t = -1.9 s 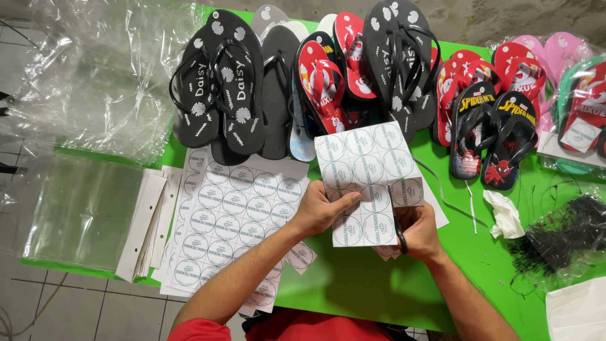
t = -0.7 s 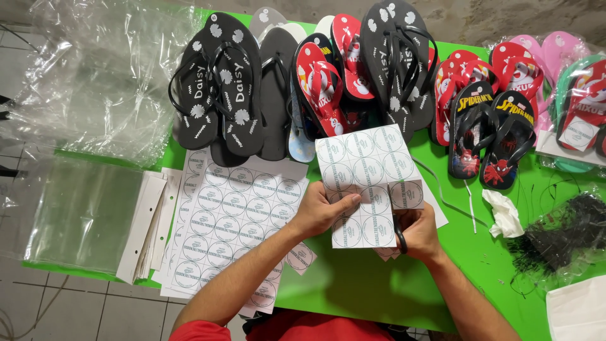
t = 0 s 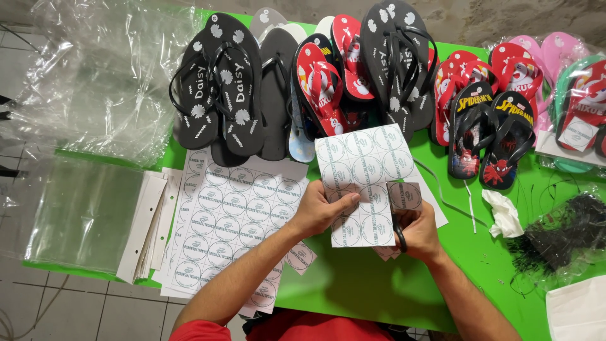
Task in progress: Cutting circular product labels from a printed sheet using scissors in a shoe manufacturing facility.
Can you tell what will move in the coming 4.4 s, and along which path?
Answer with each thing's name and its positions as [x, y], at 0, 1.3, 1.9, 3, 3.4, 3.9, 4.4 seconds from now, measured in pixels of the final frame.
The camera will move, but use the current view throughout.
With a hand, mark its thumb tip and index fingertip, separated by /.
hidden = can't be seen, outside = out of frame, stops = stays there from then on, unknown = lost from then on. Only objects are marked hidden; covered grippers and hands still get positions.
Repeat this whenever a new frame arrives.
printed label sheet with cut-out corner: [363, 183] [359, 182] [365, 193] [364, 184] [358, 181] [352, 175] [362, 181]
black-handled scissors: [399, 232] [417, 213] [436, 196] hidden [441, 271] [444, 206] [401, 204]
left hand: [360, 198]/[362, 191] [349, 199]/[351, 193] [357, 207]/[357, 198] [351, 193]/[352, 187] [350, 188]/[350, 189] [344, 184]/[348, 182] [355, 188]/[356, 186]
right hand: [364, 223]/[382, 218] [405, 219]/[396, 200] [419, 197]/[423, 181] [373, 316]/[371, 313] [425, 268]/[443, 266] [417, 205]/[438, 197] [377, 206]/[393, 200]

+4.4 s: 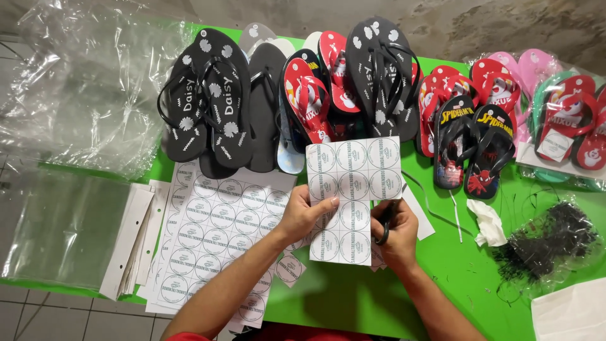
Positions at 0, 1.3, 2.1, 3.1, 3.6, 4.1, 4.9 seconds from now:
printed label sheet with cut-out corner: [348, 193] [353, 199] [353, 198] [355, 204] [354, 202] [353, 202] [356, 206]
black-handled scissors: [388, 215] [380, 241] stops
left hand: [342, 200]/[343, 198] [349, 206]/[350, 202] [348, 206]/[350, 201] [350, 205]/[352, 206] [349, 210]/[351, 207] [350, 209]/[352, 206] [350, 213]/[352, 211]
right hand: [365, 217]/[380, 211] [349, 238]/[361, 220] [349, 238]/[359, 217] [346, 238]/[358, 218] [347, 241]/[367, 202] [346, 241]/[368, 209] [349, 237]/[368, 195]

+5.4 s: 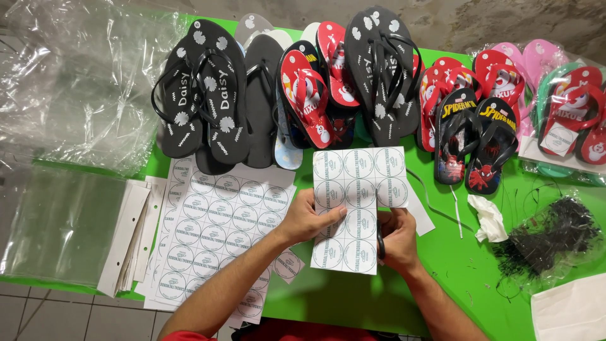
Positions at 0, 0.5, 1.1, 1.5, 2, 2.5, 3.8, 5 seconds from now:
printed label sheet with cut-out corner: [354, 203] [350, 207] [351, 210] [351, 211] [351, 210] [350, 210] [351, 212] [352, 219]
left hand: [348, 210]/[350, 206] [336, 196]/[333, 199] [340, 202]/[333, 208] [336, 203]/[332, 209] [335, 202]/[329, 208] [338, 203]/[336, 205] [332, 206]/[331, 206] [342, 207]/[341, 207]
right hand: [347, 231]/[365, 193] [345, 235]/[362, 188] [350, 237]/[362, 195] [345, 237]/[357, 195] [344, 238]/[358, 194] [341, 234]/[354, 207] [336, 234]/[353, 227] [340, 234]/[359, 221]

